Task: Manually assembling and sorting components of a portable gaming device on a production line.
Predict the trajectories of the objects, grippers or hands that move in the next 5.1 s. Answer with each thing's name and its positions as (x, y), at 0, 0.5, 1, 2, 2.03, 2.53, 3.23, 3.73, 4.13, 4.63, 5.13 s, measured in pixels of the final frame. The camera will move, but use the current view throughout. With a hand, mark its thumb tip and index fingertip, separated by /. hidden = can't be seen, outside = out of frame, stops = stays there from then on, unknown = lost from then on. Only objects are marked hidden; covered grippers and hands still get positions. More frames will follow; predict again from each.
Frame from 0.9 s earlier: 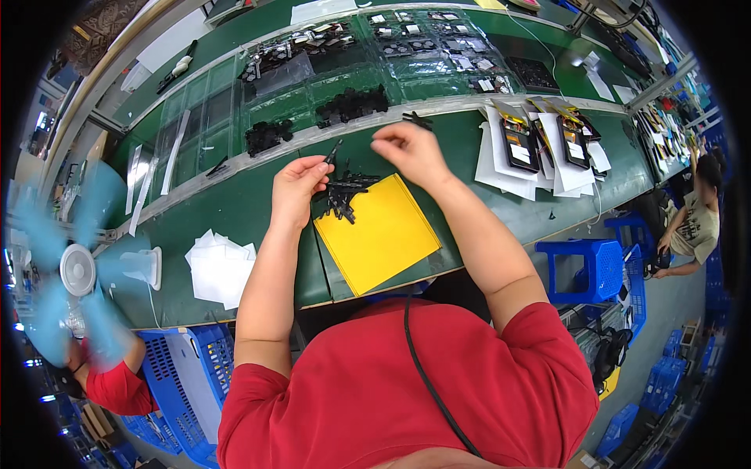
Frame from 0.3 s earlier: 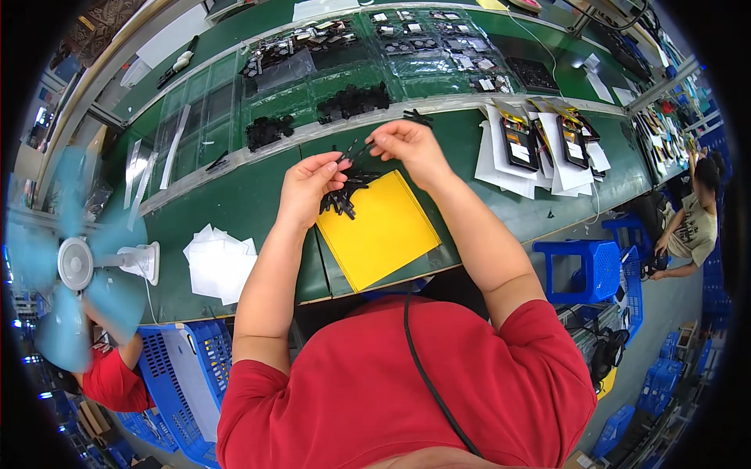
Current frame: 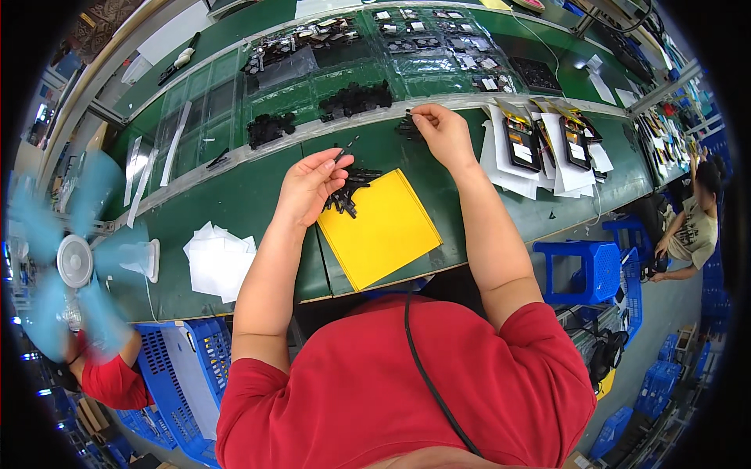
thin black plastic strip: (346, 149) (354, 152) (376, 136) (409, 124) (408, 127) hidden hidden hidden hidden hidden hidden
thin black plastic strip: hidden hidden hidden hidden hidden (335, 154) (352, 154) (383, 128) (415, 121) hidden hidden
left hand: (330, 160)/(338, 149) (336, 166)/(345, 155) (336, 162)/(343, 151) (340, 190)/(338, 168) (340, 192)/(338, 171) (330, 161)/(329, 155) (347, 167)/(352, 164) (335, 170)/(333, 161) (339, 182)/(332, 169) (331, 167)/(328, 162) (320, 156)/(329, 152)
right hand: (413, 119)/(413, 115) (361, 159)/(355, 156) (376, 140)/(372, 140) (414, 126)/(414, 124) (412, 127)/(413, 126) (367, 172)/(367, 161) (360, 150)/(354, 146) (396, 122)/(392, 123) (426, 123)/(429, 116) (375, 175)/(374, 164) (375, 168)/(375, 160)

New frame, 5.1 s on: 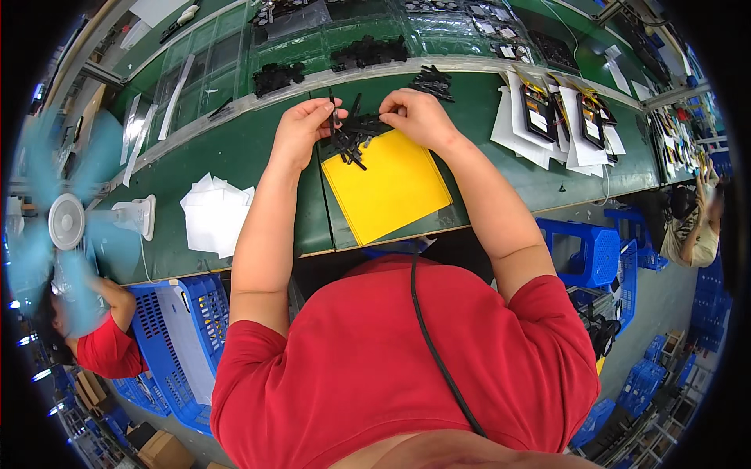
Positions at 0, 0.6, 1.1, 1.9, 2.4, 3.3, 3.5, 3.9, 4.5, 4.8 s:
thin black plastic strip: (332, 113) (346, 111) (419, 87) hidden hidden hidden hidden hidden hidden hidden
thin black plastic strip: hidden hidden (366, 114) (362, 115) (435, 73) hidden hidden hidden hidden hidden
thin black plastic strip: hidden hidden hidden hidden hidden (364, 114) (366, 106) (371, 99) (435, 71) hidden
thin black plastic strip: hidden hidden hidden hidden hidden (361, 127) (355, 120) (346, 118) (220, 107) (220, 107)
left hand: (329, 105)/(338, 102) (340, 105)/(351, 101) (340, 104)/(350, 101) (348, 107)/(355, 104) (352, 114)/(342, 103) (355, 109)/(354, 108) (346, 105)/(347, 105) (336, 102)/(336, 103) (211, 83)/(209, 80) (235, 86)/(229, 81)
right hand: (385, 120)/(386, 113) (364, 118)/(372, 108) (424, 89)/(431, 85) (374, 115)/(370, 101) (431, 74)/(435, 66) (371, 104)/(364, 97) (383, 94)/(374, 89) (388, 89)/(380, 83) (428, 75)/(433, 66) (402, 108)/(401, 99)

